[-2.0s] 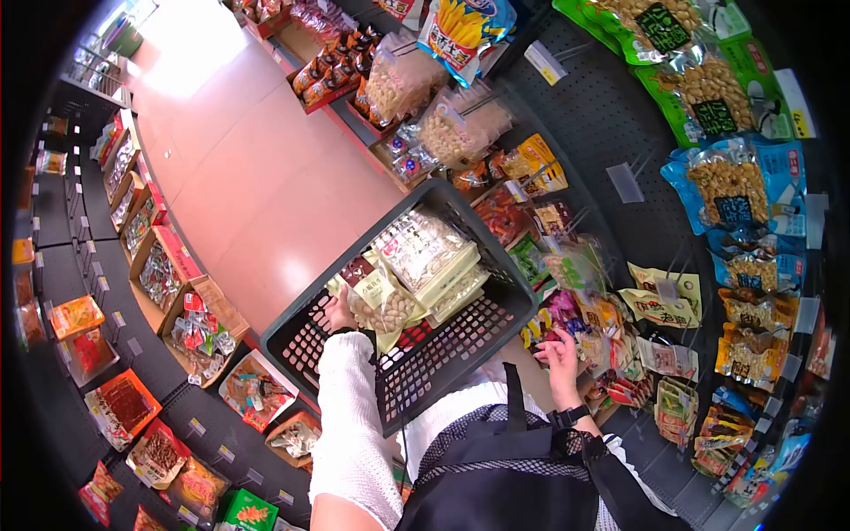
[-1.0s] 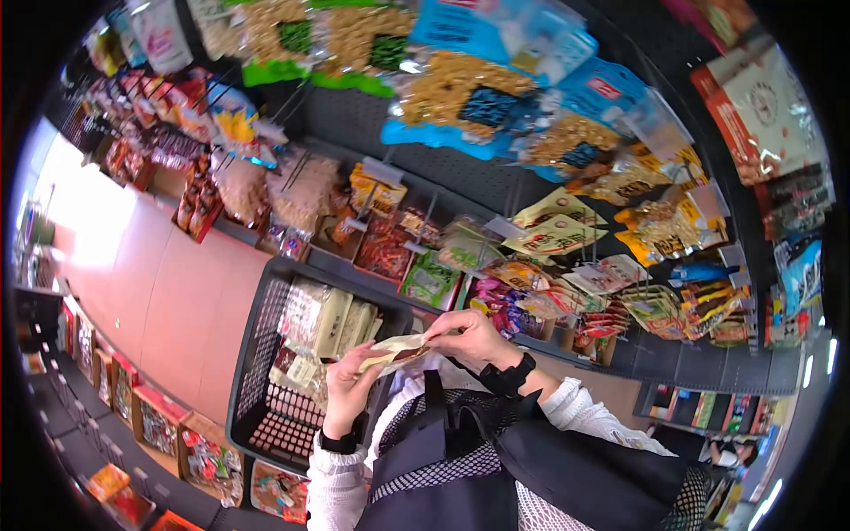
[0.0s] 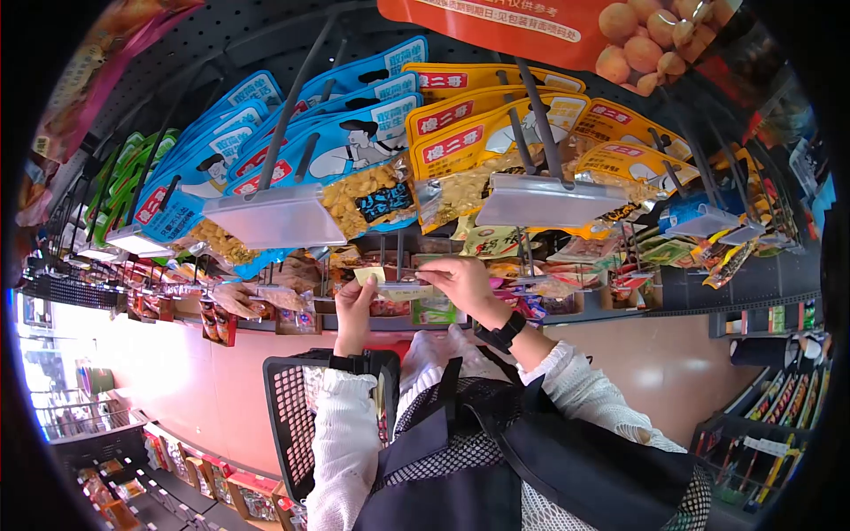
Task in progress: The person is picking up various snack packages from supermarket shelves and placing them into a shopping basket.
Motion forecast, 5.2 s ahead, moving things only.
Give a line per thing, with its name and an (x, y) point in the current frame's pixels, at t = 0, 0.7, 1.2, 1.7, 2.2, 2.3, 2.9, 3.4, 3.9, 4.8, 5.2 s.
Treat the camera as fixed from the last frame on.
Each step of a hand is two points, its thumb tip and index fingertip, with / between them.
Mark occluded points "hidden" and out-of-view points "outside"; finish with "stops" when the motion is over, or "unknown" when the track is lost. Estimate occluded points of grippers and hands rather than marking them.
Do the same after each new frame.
cream and brown peanut packet: (398, 281) (396, 276) (416, 256) (395, 252) stops
cream and brown peanut packet: (345, 426) (345, 426) (345, 426) (345, 426) (365, 431) (365, 430) (352, 433) (336, 456) (373, 379) (409, 301) (406, 295)
left hand: (369, 277)/(378, 275) (368, 271)/(377, 272) (351, 307)/(357, 297) (333, 445)/(334, 439) (357, 456)/(357, 461) (347, 453)/(348, 455) (325, 449)/(329, 446) (315, 482)/(314, 476) (330, 389)/(336, 385) (369, 288)/(375, 296) (362, 276)/(370, 281)
right hand: (421, 271)/(423, 265) (414, 270)/(416, 263) (414, 236)/(420, 230) (432, 304)/(451, 272) (359, 466)/(348, 460) (359, 467)/(348, 461) (344, 450)/(340, 443) (313, 458)/(295, 444) (375, 374)/(375, 371) (422, 285)/(421, 280) (418, 268)/(418, 262)

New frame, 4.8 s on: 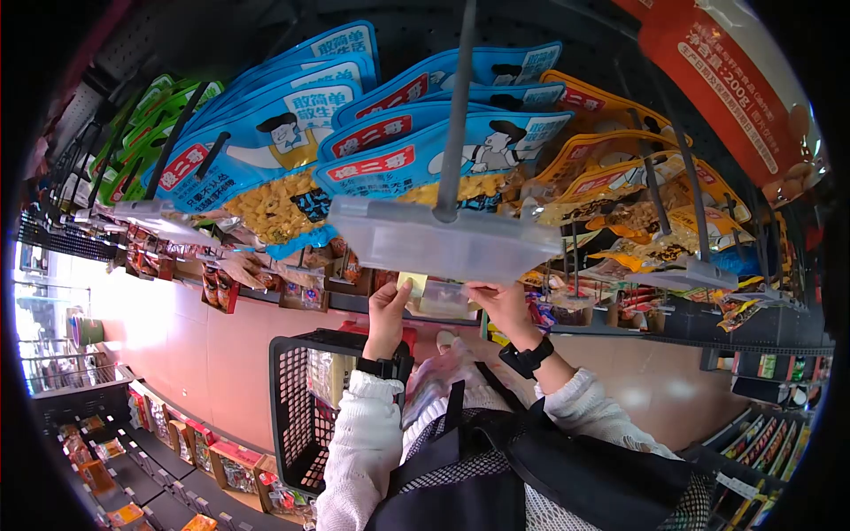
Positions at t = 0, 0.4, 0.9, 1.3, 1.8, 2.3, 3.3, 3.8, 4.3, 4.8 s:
cream and brown peanut packet: (441, 296) (439, 289) (437, 281) (435, 275) (448, 259) (450, 247) stops
left hand: (407, 279)/(412, 288) (404, 267)/(410, 273) (406, 264)/(412, 272) (410, 267)/(410, 277) (393, 344)/(392, 332) (361, 444)/(361, 438) (313, 397)/(319, 393) (322, 401)/(325, 403) (325, 401)/(328, 402) (306, 398)/(317, 407)
right hand: (467, 285)/(466, 280) (472, 269)/(473, 263) (470, 267)/(469, 261) (467, 268)/(466, 261) (475, 237)/(477, 232) (460, 337)/(474, 312) (361, 431)/(354, 425) (360, 440)/(354, 432) (405, 442)/(398, 435) (462, 423)/(456, 413)

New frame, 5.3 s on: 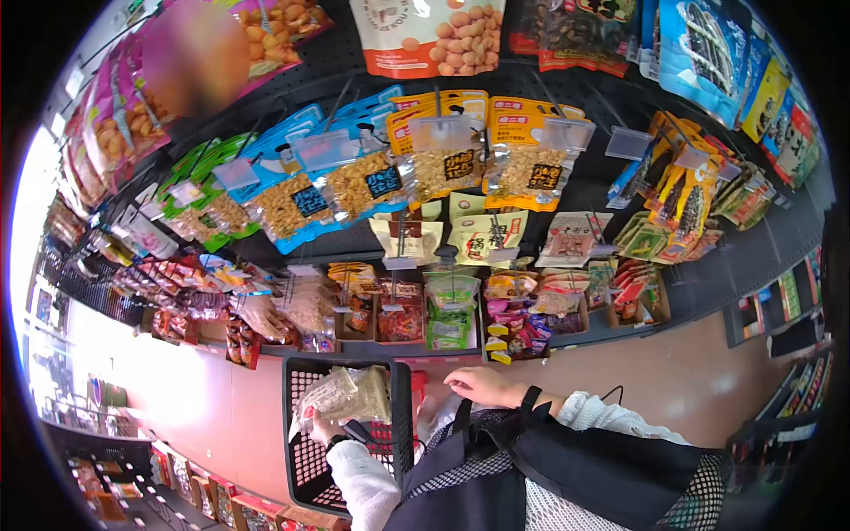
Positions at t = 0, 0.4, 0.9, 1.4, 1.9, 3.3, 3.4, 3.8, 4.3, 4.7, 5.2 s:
cream sunflower seed bag: (328, 402) (297, 420) (312, 373) (329, 309) (317, 283) (308, 258) stops
cream sunflower seed bag: (372, 393) (372, 393) (372, 393) (372, 393) (372, 393) (372, 393) (355, 399) (363, 403) (330, 396) (306, 395) (334, 326)
left hand: (318, 407)/(317, 409) (299, 438)/(288, 435) (300, 397)/(291, 376) (305, 307)/(312, 305) (292, 279)/(296, 278) (318, 408)/(319, 409) (334, 417)/(337, 421) (338, 418)/(342, 423) (317, 412)/(319, 420) (265, 407)/(260, 411) (290, 320)/(286, 323)
right hand: (454, 385)/(448, 378) (412, 395)/(404, 383) (320, 338)/(317, 329) (342, 302)/(345, 300) (328, 274)/(332, 274) (340, 281)/(351, 257) (339, 319)/(344, 290) (347, 373)/(333, 355) (331, 386)/(320, 372) (309, 379)/(297, 359) (335, 311)/(334, 309)

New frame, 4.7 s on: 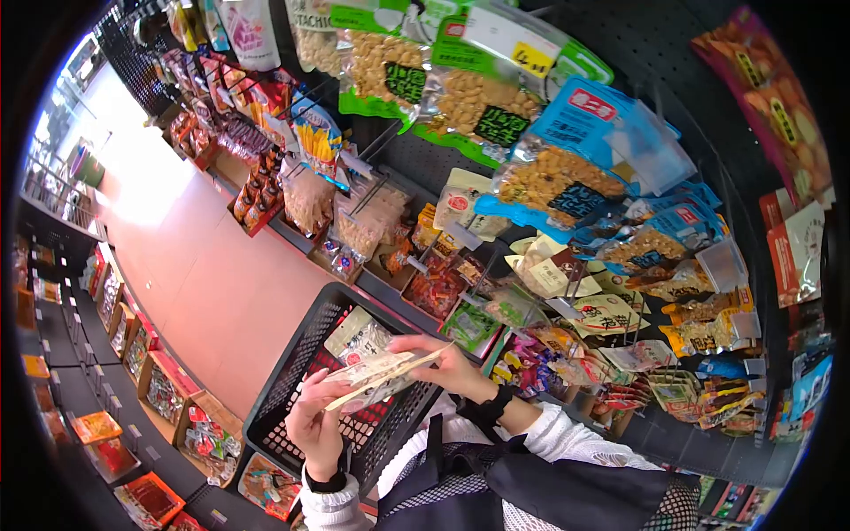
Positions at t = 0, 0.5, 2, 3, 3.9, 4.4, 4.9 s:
cream sunflower seed bag: (381, 377) (440, 298) (451, 256) (463, 223) stops
left hand: (337, 390)/(332, 398) (415, 271)/(408, 271) (431, 210)/(422, 216) (355, 362)/(346, 357) (352, 358)/(345, 361) (361, 351)/(345, 362) (365, 348)/(353, 352)
right hand: (410, 370)/(402, 331) (480, 298)/(476, 292) (486, 245)/(482, 245) (474, 273)/(490, 267) (363, 351)/(376, 328) (368, 351)/(381, 320) (376, 344)/(384, 316)

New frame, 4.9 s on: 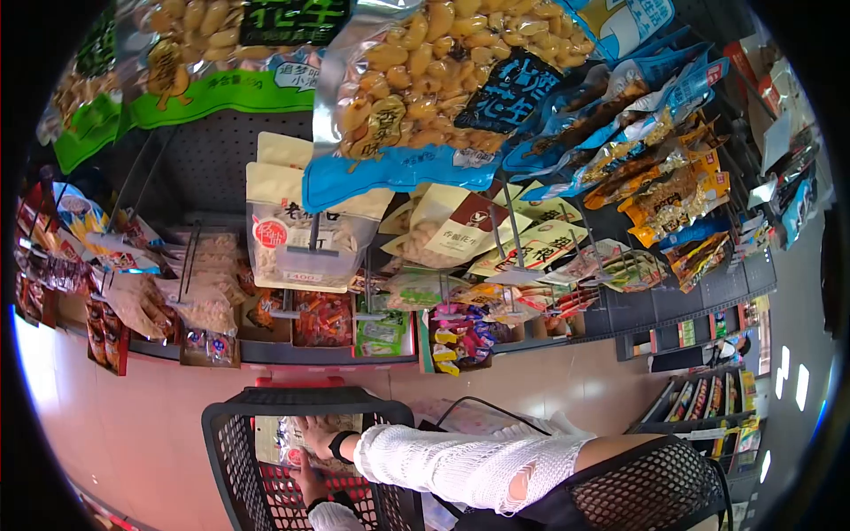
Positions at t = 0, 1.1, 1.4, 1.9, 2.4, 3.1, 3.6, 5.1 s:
cream sunflower seed bag: (300, 442) (298, 469) (331, 507) (314, 494) (350, 357) (327, 306) (322, 291) (319, 276)
left hand: (305, 448)/(296, 454) (298, 488)/(287, 488) outside outside (291, 367)/(305, 357) (267, 289)/(262, 264) (256, 257)/(257, 237) outside
right hand: (313, 443)/(297, 405) (306, 456)/(296, 424) (321, 502)/(317, 488) outside (414, 309)/(395, 316) (394, 259)/(382, 264) (387, 244)/(378, 252) outside

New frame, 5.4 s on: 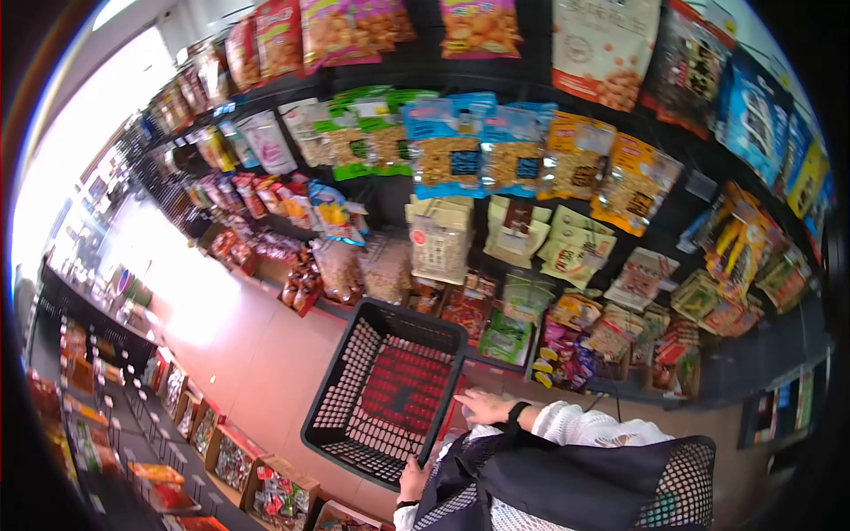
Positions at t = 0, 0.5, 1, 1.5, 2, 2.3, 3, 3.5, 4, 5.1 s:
cream and brown peanut packet: (515, 231) (515, 231) (509, 230) (499, 267) (456, 292) (380, 258) (365, 228) (362, 213) (370, 206) (390, 196)
left hand: (431, 461)/(415, 453) (423, 396)/(418, 386) (467, 324)/(468, 316) (469, 286)/(467, 278) (435, 273)/(435, 271) (354, 247)/(354, 247) (345, 215)/(347, 217) (345, 206)/(347, 207) (345, 209)/(350, 206) (385, 284)/(391, 282)
right hand: (470, 417)/(457, 393) (519, 296)/(533, 281) (520, 216)/(524, 215) (516, 250)/(516, 247) (470, 279)/(470, 276) (385, 243)/(384, 238) (370, 211)/(372, 211) (371, 203)/(371, 202) (383, 190)/(388, 192) (525, 210)/(532, 206)

